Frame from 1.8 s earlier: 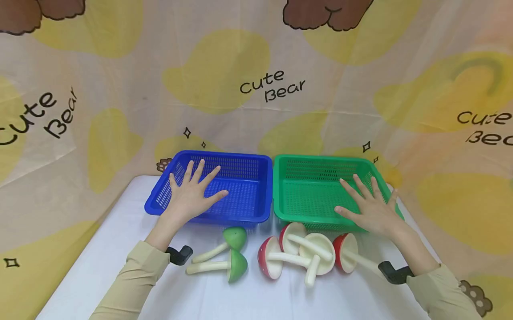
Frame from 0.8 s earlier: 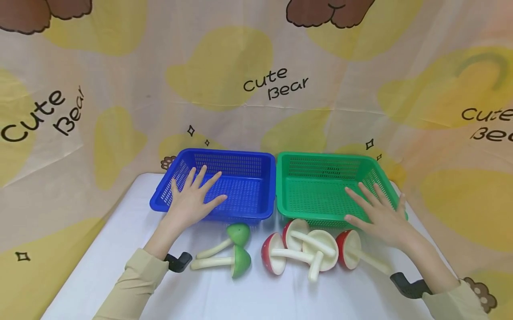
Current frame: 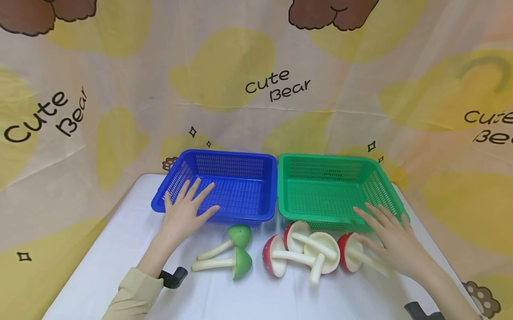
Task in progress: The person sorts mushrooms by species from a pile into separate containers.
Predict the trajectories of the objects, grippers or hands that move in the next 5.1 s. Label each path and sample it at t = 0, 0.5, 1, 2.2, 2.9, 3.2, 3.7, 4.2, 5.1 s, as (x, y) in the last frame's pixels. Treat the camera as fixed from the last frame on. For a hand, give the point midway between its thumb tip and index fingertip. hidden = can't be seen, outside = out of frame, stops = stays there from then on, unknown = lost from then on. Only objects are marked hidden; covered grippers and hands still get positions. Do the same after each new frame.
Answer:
red-capped toy mushroom: (356, 254) (356, 254) (356, 254) (356, 255) (355, 258) (355, 259) (356, 256) (348, 243) (296, 203)
left hand: (212, 196) (207, 203) (201, 209) (195, 214) stops
right hand: (353, 223) (358, 235) (361, 251) (367, 269) (370, 269) (373, 270) (377, 268) (370, 256) (316, 210)

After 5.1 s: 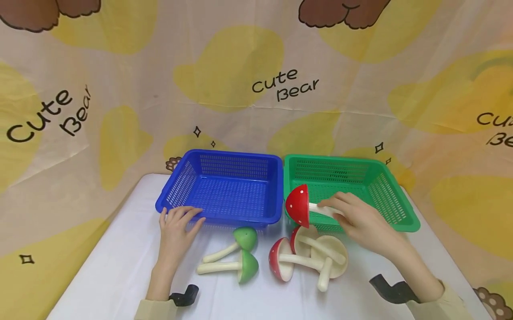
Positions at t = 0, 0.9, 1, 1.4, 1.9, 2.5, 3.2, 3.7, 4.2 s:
red-capped toy mushroom: (305, 206) (251, 183) (249, 182) (232, 190) (230, 203) stops
right hand: (326, 213) (266, 187) (263, 186) (246, 192) (242, 202) (244, 205) (253, 195) (268, 198) (283, 207)

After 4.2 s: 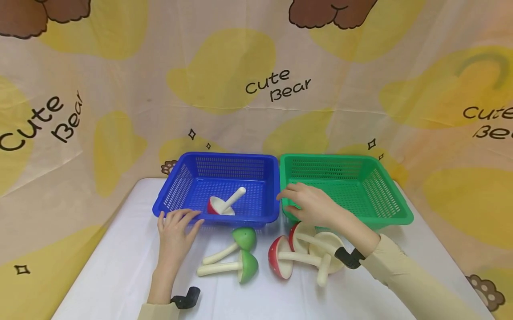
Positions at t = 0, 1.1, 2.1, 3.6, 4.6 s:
red-capped toy mushroom: (304, 237) (304, 237) (305, 239) (293, 227) (250, 181)
right hand: (280, 206) (308, 241) (309, 243) (302, 228) (256, 183)

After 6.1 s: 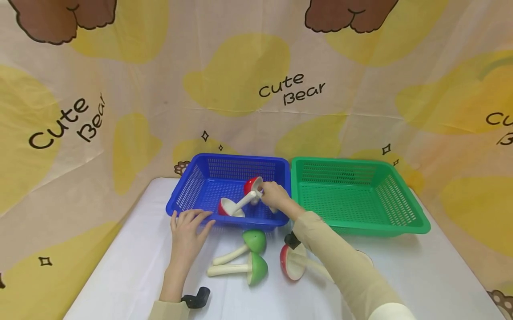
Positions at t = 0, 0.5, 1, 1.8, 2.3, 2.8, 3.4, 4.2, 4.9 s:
red-capped toy mushroom: (299, 260) (299, 260) (299, 260) (299, 260) (299, 260) (299, 260) (299, 260) (301, 254) (302, 228)
right hand: (258, 193) (258, 198) (268, 194) (283, 214) (292, 231) (296, 253) (300, 263) (306, 257) (307, 231)

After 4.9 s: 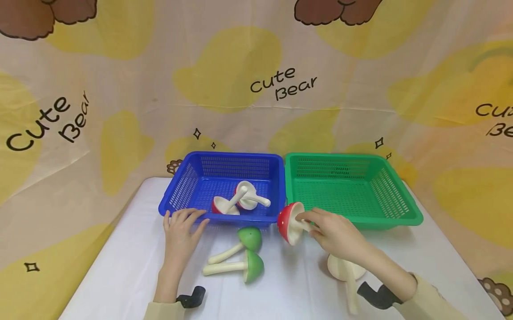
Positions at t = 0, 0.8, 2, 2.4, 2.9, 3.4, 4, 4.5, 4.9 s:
red-capped toy mushroom: (297, 225) (277, 187) (262, 172) (260, 172) (261, 181) stops
right hand: (301, 227) (278, 190) (260, 171) (259, 172) (258, 180) (268, 179) (277, 189) (296, 208) (313, 228)

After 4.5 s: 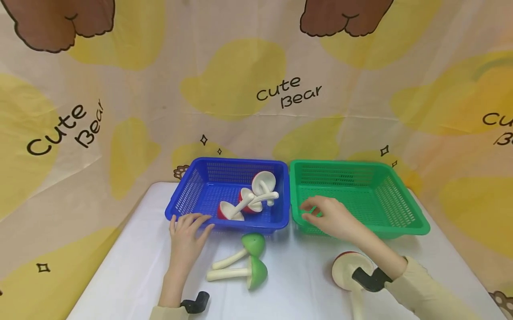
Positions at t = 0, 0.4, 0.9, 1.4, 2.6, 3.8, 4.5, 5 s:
red-capped toy mushroom: (354, 278) (354, 278) (354, 278) (353, 277) (349, 275) (316, 231) (274, 193) (247, 176)
right hand: (299, 214) (316, 234) (337, 258) (349, 277) (347, 281) (314, 234) (272, 196) (244, 177)

